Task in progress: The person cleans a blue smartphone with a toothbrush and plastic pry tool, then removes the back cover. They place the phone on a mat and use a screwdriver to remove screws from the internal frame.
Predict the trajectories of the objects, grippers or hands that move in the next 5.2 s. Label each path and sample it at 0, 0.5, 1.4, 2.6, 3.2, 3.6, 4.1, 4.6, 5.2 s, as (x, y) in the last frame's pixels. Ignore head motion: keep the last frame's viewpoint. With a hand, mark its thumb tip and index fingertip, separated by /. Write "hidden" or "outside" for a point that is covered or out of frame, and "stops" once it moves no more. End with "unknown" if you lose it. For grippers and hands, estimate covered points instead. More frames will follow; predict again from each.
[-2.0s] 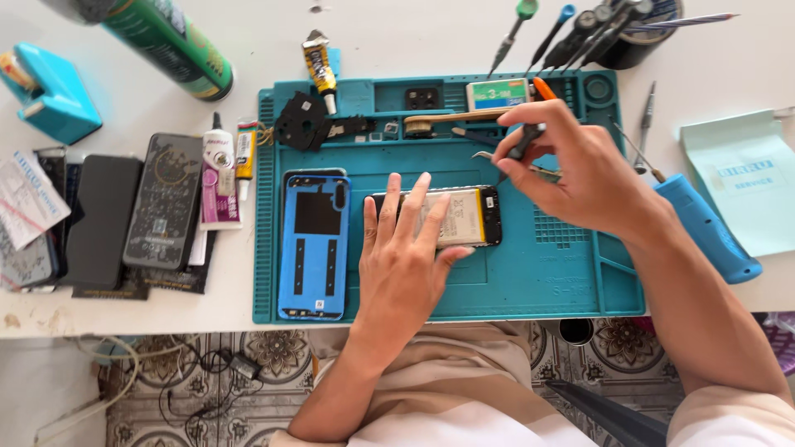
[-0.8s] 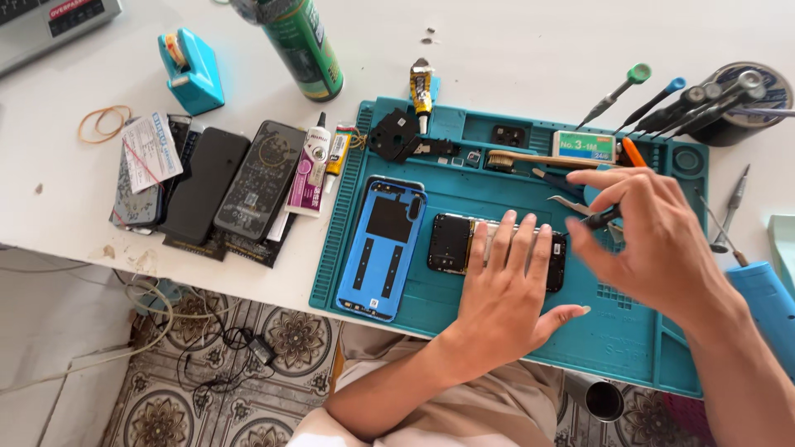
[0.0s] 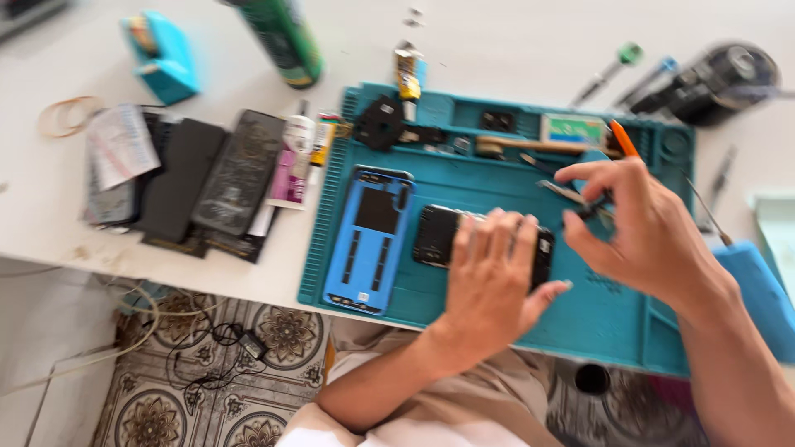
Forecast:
dark gray precision screwdriver: (589, 209) (586, 200) (574, 215) (563, 224) (567, 219) (571, 219) (562, 226) (562, 225) (568, 220)
left hand: (564, 288)/(529, 216) (563, 293)/(530, 231) (557, 290)/(505, 207) (558, 292)/(512, 213) (559, 290)/(511, 224) stops
right hand: (576, 217)/(602, 187) (579, 208)/(609, 188) (552, 224)/(580, 206) (560, 239)/(584, 213) (562, 234)/(588, 207) (550, 228)/(579, 204) (533, 228)/(558, 216) (558, 240)/(570, 214) (556, 230)/(585, 211)

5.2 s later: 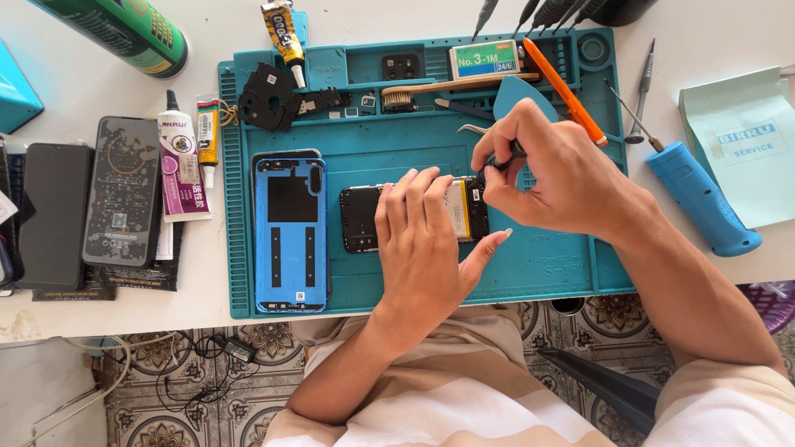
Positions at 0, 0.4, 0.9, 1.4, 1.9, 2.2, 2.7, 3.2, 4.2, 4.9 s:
dark gray precision screwdriver: (497, 160) (497, 161) (503, 149) (507, 195) (502, 200) (502, 206) (502, 214) (496, 231) (512, 219) (520, 206)
left hand: (506, 234)/(444, 178) (507, 235)/(445, 178) (509, 242)/(463, 173) (497, 245)/(458, 172) (489, 242)/(430, 160) (488, 241)/(434, 160) (490, 245)/(441, 164) (492, 244)/(441, 164) (502, 244)/(443, 165) (506, 250)/(473, 223)
right hand: (488, 174)/(512, 148) (490, 174)/(512, 149) (494, 157)/(519, 138) (501, 213)/(506, 190) (492, 228)/(493, 203) (489, 236)/(497, 210) (491, 241)/(499, 222) (499, 247)/(461, 208) (495, 234)/(493, 193) (496, 213)/(498, 190)

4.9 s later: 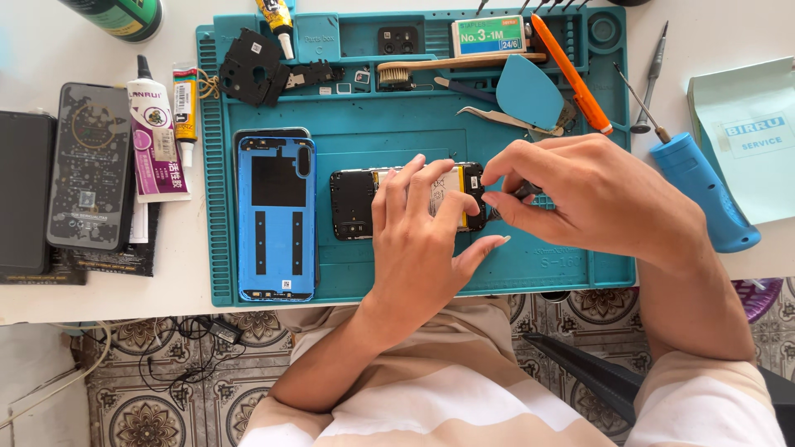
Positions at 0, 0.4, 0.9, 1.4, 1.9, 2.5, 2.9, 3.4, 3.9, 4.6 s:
dark gray precision screwdriver: (519, 195) (529, 190) (544, 164) (517, 195) (501, 208) (478, 226) (485, 220) (491, 211) (495, 184) (499, 146)
left hand: (502, 239)/(469, 211) (494, 231)/(476, 215) (457, 179)/(463, 160) (433, 211)/(416, 168) (444, 222)/(422, 173) (441, 210)/(425, 160) (444, 208)/(425, 160) (445, 209)/(424, 162) (445, 209)/(424, 164) (480, 213)/(450, 155)
right hand: (494, 201)/(497, 177) (504, 192)/(504, 164) (522, 148)/(533, 126) (490, 195)/(490, 176) (478, 209)/(483, 188) (473, 227)/(457, 208) (485, 242)/(455, 183) (467, 225)/(474, 179) (477, 199)/(500, 189) (495, 142)/(509, 134)

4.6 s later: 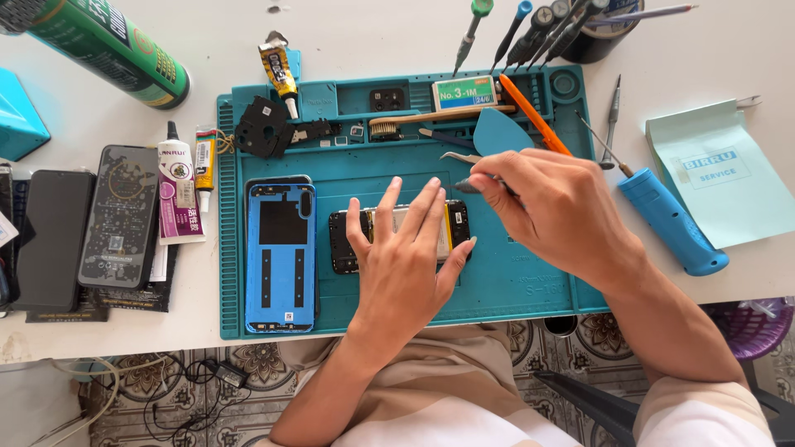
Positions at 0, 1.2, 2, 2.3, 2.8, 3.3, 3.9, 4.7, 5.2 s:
dark gray precision screwdriver: (478, 185) (479, 228) (478, 224) (490, 207) (483, 218) (486, 228) (491, 211) (504, 181) (508, 173)
left hand: (469, 246)/(439, 195) (466, 264)/(424, 204) (474, 262)/(440, 203) (476, 262)/(441, 203) (476, 262)/(442, 203) (477, 263)/(442, 202) (476, 261)/(440, 203) (484, 264)/(460, 211) (486, 244)/(442, 183)
right hand: (474, 182)/(486, 175) (464, 204)/(478, 206) (480, 225)/(478, 201) (470, 207)/(489, 197) (490, 210)/(468, 166) (488, 228)/(463, 189) (473, 209)/(485, 198) (506, 160)/(519, 158) (514, 150)/(529, 152)

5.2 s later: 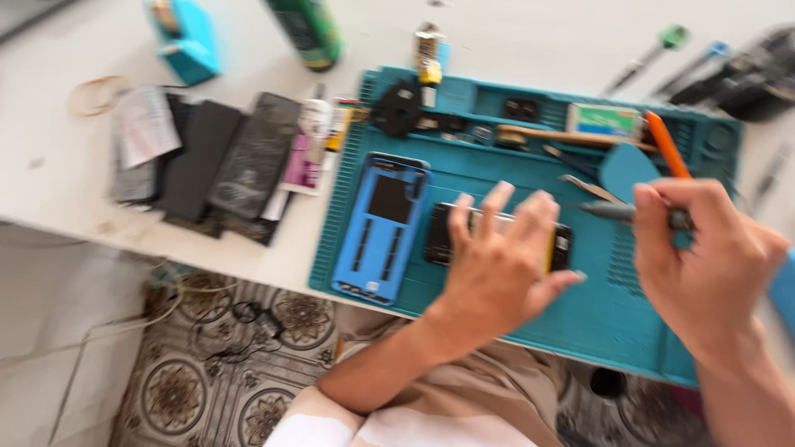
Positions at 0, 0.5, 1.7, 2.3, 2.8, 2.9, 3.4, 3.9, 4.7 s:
opened smartphone with exposed battery: (499, 243) (492, 246) (489, 248) (490, 255) (488, 255) (488, 255) (483, 271) (478, 227) (523, 261)
dark gray precision screwdriver: (627, 214) (630, 216) (650, 236) (643, 237) (661, 253) (675, 257) (692, 274) (601, 270) (595, 241)
left hand: (576, 278)/(548, 205) (565, 279)/(544, 207) (545, 300)/(520, 221) (530, 320)/(496, 216) (479, 287)/(440, 210) (479, 286)/(438, 215) (481, 308)/(470, 251) (479, 241)/(468, 214) (546, 329)/(482, 218)
right hand: (642, 191)/(658, 198) (635, 187)/(656, 177) (666, 194)/(689, 201) (628, 215)/(660, 235) (622, 198)/(666, 245) (649, 204)/(668, 251) (660, 213)/(693, 275) (555, 267)/(560, 243) (558, 259)/(597, 237)

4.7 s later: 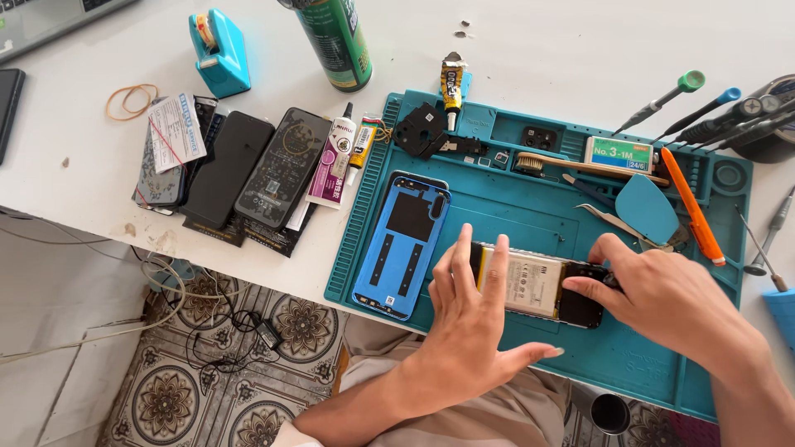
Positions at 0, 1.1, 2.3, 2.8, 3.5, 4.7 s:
opened smartphone with exposed battery: (534, 284) (514, 276) stops
dark gray precision screwdriver: (605, 268) (661, 241) (633, 262) (628, 261) (629, 252) (639, 238)
left hand: (557, 353)/(497, 239) (518, 315)/(528, 250) (586, 325)/(543, 241) (584, 325)/(544, 242) (583, 325)/(539, 236) (585, 327)/(548, 247)
right hand: (568, 284)/(607, 265) (629, 220)/(664, 229) (607, 239)/(644, 257) (601, 241)/(640, 252) (596, 241)/(632, 234) (624, 227)/(674, 233)

